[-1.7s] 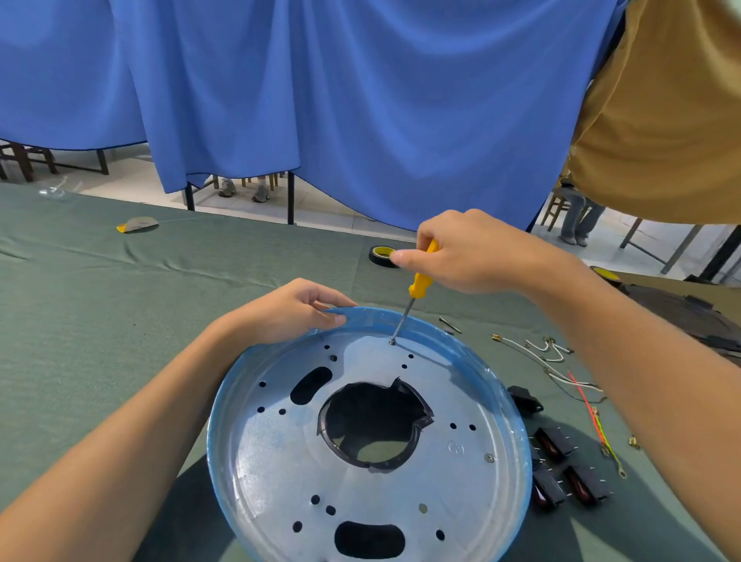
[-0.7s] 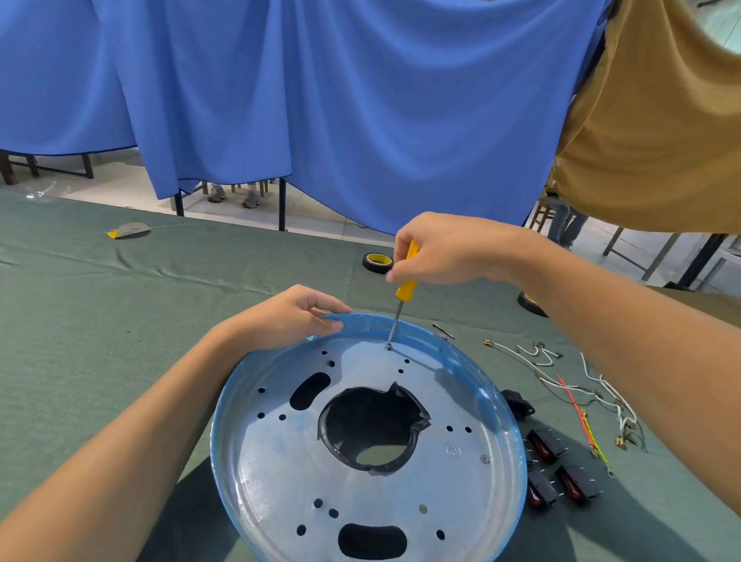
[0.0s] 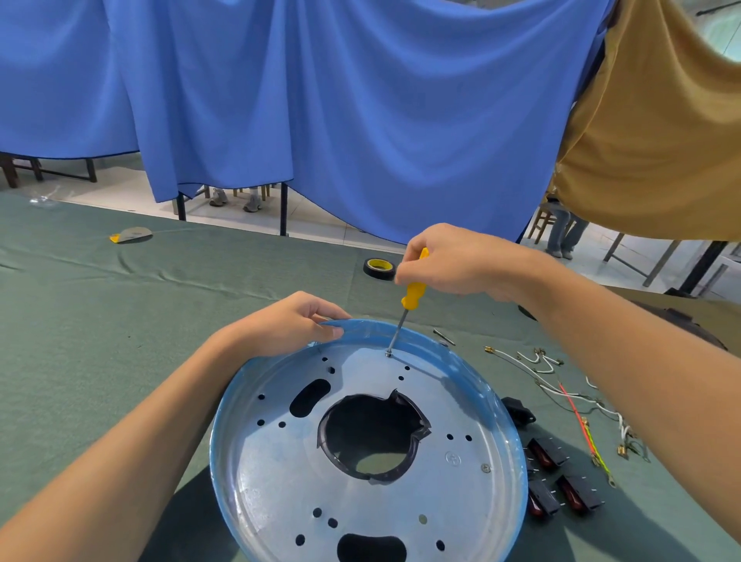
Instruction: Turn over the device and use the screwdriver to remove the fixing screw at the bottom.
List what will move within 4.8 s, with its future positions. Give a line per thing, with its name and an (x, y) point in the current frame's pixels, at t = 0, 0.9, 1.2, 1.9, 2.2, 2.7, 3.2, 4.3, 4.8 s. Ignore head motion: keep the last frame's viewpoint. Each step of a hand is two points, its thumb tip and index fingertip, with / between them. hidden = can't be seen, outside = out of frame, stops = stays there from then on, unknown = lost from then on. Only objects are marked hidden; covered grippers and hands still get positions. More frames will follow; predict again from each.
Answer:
yellow-handled screwdriver: (410, 302) (408, 299) (405, 293) (406, 280) (400, 285) (402, 291) (401, 292) (394, 294) (395, 294)
left hand: (341, 329)/(361, 329) (338, 328)/(359, 331) (338, 321)/(360, 325) (329, 318)/(351, 320) (329, 317)/(349, 319) (327, 322)/(347, 323) stops
right hand: (387, 273)/(414, 282) (375, 265)/(422, 279) (376, 269)/(420, 275) (395, 255)/(422, 264) (387, 260)/(412, 268) (388, 264)/(408, 273) (380, 262)/(415, 271) (377, 271)/(389, 272) (374, 264)/(405, 272)

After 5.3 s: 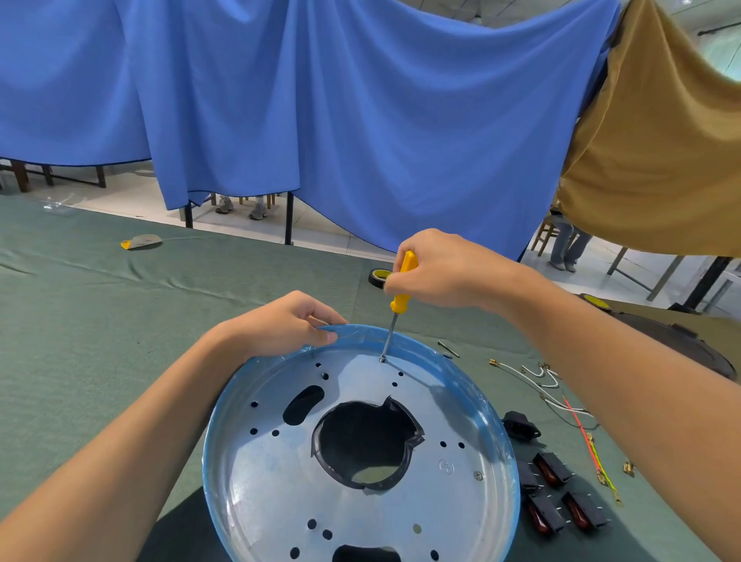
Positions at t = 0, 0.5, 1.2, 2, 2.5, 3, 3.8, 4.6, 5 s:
round blue-rimmed appliance housing: (361, 457) (360, 457) (363, 458) (365, 458) (365, 457) (362, 457) (305, 448) (328, 441) (375, 341)
yellow-handled screwdriver: (398, 306) (401, 308) (394, 325) (374, 340) (378, 352) (379, 329) (476, 337) (477, 351) (521, 339)
small metal screw: (383, 359) (382, 360) (383, 360) hidden hidden (382, 359) (449, 361) hidden hidden
small metal screw: (478, 475) (478, 475) (480, 476) (479, 476) (479, 474) (479, 475) (434, 464) (443, 432) hidden
left hand: (331, 335)/(354, 336) (330, 336)/(351, 338) (332, 333)/(354, 336) (332, 335)/(355, 337) (331, 336)/(351, 339) (332, 337)/(353, 337) (306, 334)/(329, 329) (305, 327)/(291, 360) (301, 291)/(284, 315)
right hand: (376, 281)/(403, 286) (377, 279)/(411, 287) (370, 342)/(406, 343) (383, 346)/(383, 345) (384, 347)/(383, 344) (385, 342)/(385, 345) (459, 361)/(455, 362) (458, 360)/(460, 372) (503, 350)/(510, 373)

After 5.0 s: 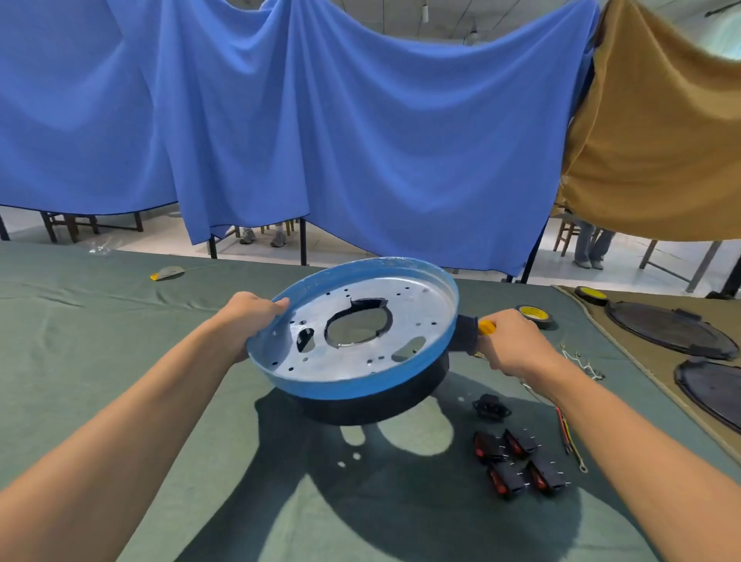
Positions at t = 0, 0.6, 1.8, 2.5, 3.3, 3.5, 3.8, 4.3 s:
round blue-rimmed appliance housing: (357, 338) (342, 274) (380, 432) (379, 443) (391, 414) stops
yellow-handled screwdriver: (486, 327) (436, 357) (418, 296) (402, 312) (396, 293) stops
small metal screw: hidden hidden (476, 434) (481, 461) (492, 409) (495, 405) (497, 400) (493, 406)
left hand: (292, 300)/(279, 322) (260, 301)/(265, 294) (347, 321)/(339, 345) (353, 326)/(345, 350) (349, 307)/(331, 333) (348, 311)/(330, 337) (348, 314)/(330, 340) (349, 308)/(332, 334)
right hand: (472, 339)/(478, 358) (428, 365)/(440, 375) (403, 240)/(416, 298) (389, 322)/(401, 325) (380, 287)/(398, 286) (378, 290)/(393, 278) (370, 294)/(385, 285) (380, 279)/(389, 273)

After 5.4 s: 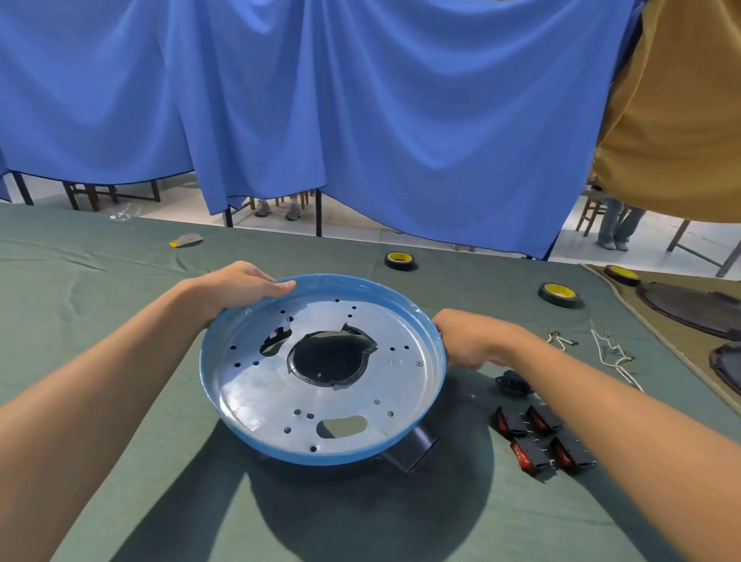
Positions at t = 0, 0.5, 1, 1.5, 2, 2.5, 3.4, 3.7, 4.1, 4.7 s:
round blue-rimmed appliance housing: (324, 370) (332, 367) (329, 361) (334, 355) (337, 350) (340, 344) (322, 340) (319, 345) stops
yellow-handled screwdriver: hidden (447, 335) (448, 341) (468, 332) (463, 321) (461, 324) (476, 333) (432, 264) (422, 266) (418, 270)
small metal screw: (419, 363) (424, 357) (418, 349) (421, 343) (419, 334) hidden hidden hidden (404, 317) (401, 318)
left hand: (296, 282)/(285, 307) (298, 287)/(289, 310) (295, 291)/(284, 313) (300, 289)/(290, 312) (299, 286)/(287, 309) (295, 285)/(279, 308) (399, 346)/(387, 320) (410, 347)/(414, 320) (401, 345)/(407, 318) (401, 346)/(406, 317)
right hand: (434, 362)/(439, 366) (449, 364)/(452, 361) (428, 373)/(434, 366) (447, 357)/(452, 348) (452, 338)/(473, 340) (450, 337)/(459, 343) (426, 285)/(442, 303) (429, 232)/(427, 222) (423, 230)/(423, 222) (418, 234)/(420, 227)

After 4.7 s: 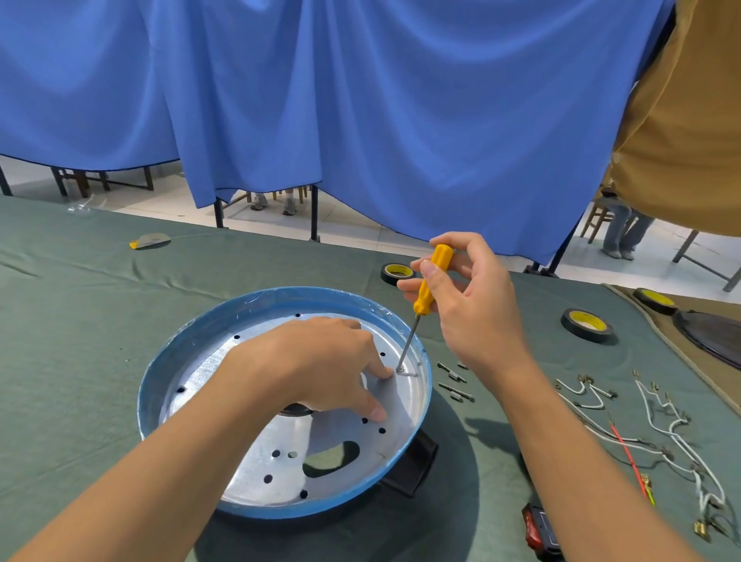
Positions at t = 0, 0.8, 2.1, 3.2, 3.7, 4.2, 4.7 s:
yellow-handled screwdriver: (423, 305) (415, 307) (415, 318) (431, 320) (407, 320) (412, 313) (430, 320)
right hand: (424, 257)/(427, 248) (411, 264)/(416, 251) (384, 261)/(426, 294) (407, 274)/(454, 296) (390, 313)/(426, 304) (421, 309)/(434, 316) (412, 318)/(450, 326)

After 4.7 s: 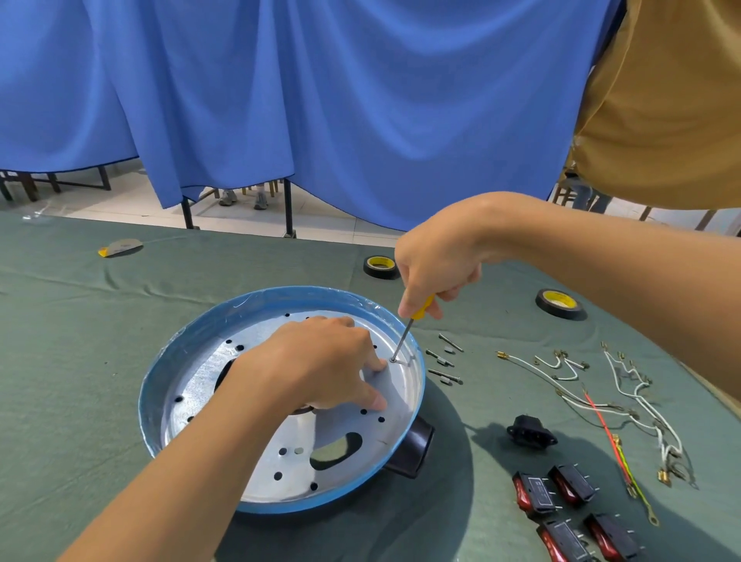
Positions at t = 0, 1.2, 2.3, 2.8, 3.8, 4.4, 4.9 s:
yellow-handled screwdriver: (419, 312) (399, 308) (419, 313) (399, 309) (408, 303) stops
left hand: (391, 397)/(392, 356) (389, 366)/(368, 365) (390, 365)/(366, 366) (389, 367)/(367, 367) (393, 370)/(382, 361) stops
right hand: (401, 310)/(439, 315) (397, 309)/(416, 300) (428, 307)/(445, 308) (387, 271)/(371, 286) (379, 267)/(414, 276) (394, 277)/(412, 271) (381, 259)/(417, 274)

